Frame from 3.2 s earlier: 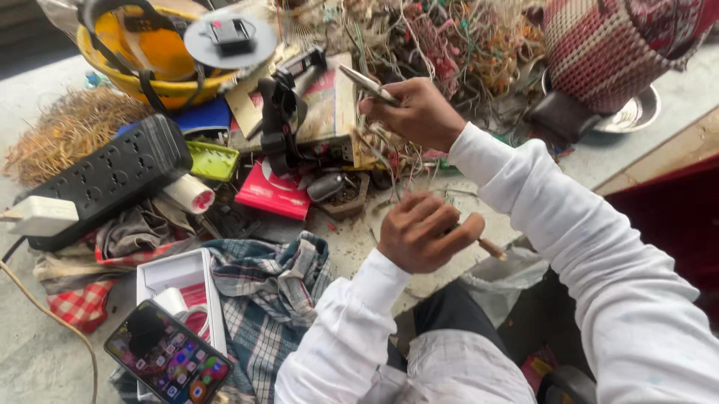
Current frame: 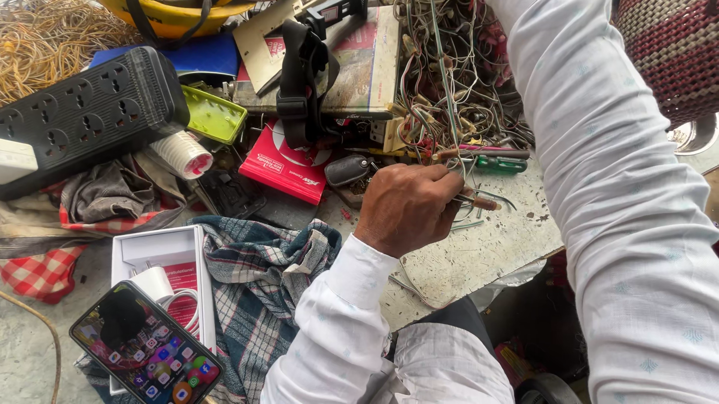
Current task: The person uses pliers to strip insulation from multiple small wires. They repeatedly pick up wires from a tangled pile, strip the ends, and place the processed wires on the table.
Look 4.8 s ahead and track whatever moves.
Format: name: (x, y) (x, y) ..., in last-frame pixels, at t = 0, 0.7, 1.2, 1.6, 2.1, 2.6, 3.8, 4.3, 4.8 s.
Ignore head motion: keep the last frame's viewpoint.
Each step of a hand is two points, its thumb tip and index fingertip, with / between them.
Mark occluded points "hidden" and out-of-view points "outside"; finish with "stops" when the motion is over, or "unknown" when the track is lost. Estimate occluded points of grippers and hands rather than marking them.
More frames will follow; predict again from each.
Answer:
metal long-nose pliers: hidden hidden hidden hidden (513, 2) (512, 23) (508, 20) (510, 29) (528, 46)
grey-green wire with brown ends: (464, 199) (446, 176) (447, 160) (453, 165) (500, 229) (506, 249) (488, 247) (515, 262) (517, 257)
left hand: (459, 193)/(446, 194) (442, 173)/(432, 173) (436, 166)/(431, 163) (447, 178)/(446, 164) (501, 224)/(507, 217) (514, 245)/(503, 241) (484, 244)/(482, 238) (541, 289)/(500, 241) (475, 37)/(479, 23)

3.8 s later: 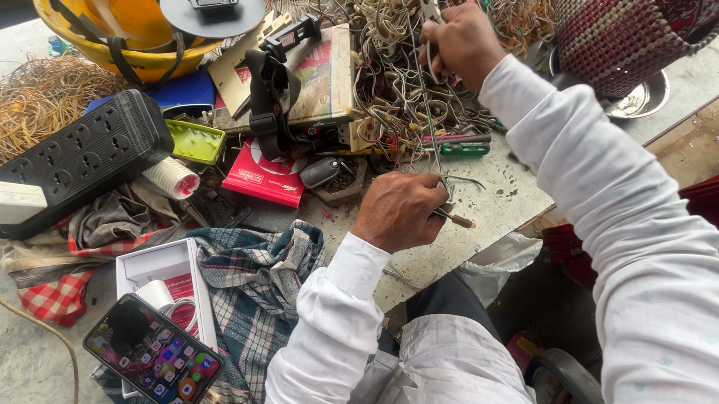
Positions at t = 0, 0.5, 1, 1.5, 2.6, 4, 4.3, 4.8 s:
metal long-nose pliers: (431, 13) (431, 20) (447, 32) (461, 63) outside (398, 4) outside outside
grey-green wire with brown ends: (444, 213) (475, 223) (501, 213) stops
left hand: (439, 210)/(436, 206) (488, 239)/(449, 204) (392, 30)/(391, 18) outside outside outside outside (381, 1)/(377, 3)
right hand: (431, 20)/(425, 37) (435, 34)/(429, 53) (446, 51)/(438, 66) (458, 82)/(450, 96) outside (387, 21)/(376, 22) (386, 24)/(374, 29) (384, 18)/(373, 31)

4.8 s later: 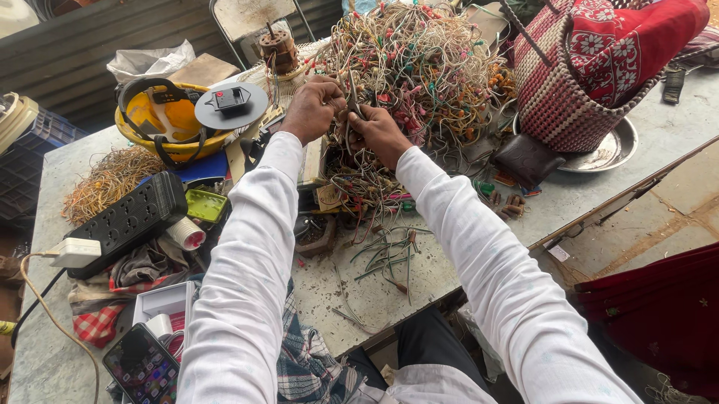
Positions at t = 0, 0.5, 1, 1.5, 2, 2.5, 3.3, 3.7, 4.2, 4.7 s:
metal long-nose pliers: (353, 97) (351, 95) (346, 96) (388, 89) (391, 97) (415, 138) (411, 198) (435, 209) (464, 211) (463, 218)
grey wire with brown tip: hidden hidden hidden hidden hidden hidden hidden hidden (276, 200) (282, 254)
left hand: (343, 102)/(341, 103) (344, 101)/(340, 104) (337, 102)/(333, 106) (328, 88)/(330, 78) (324, 109)/(322, 105) (328, 117)/(320, 117) (321, 119)/(316, 117) (307, 139)/(290, 135) (267, 208)/(265, 207) (268, 237)/(263, 229)
right hand: (350, 112)/(343, 122) (351, 111)/(343, 120) (338, 110)/(338, 125) (370, 101)/(376, 111) (373, 116)/(382, 121) (401, 161)/(409, 163) (401, 221)/(406, 220) (423, 234)/(428, 235) (440, 226)/(447, 226) (438, 232)/(446, 231)

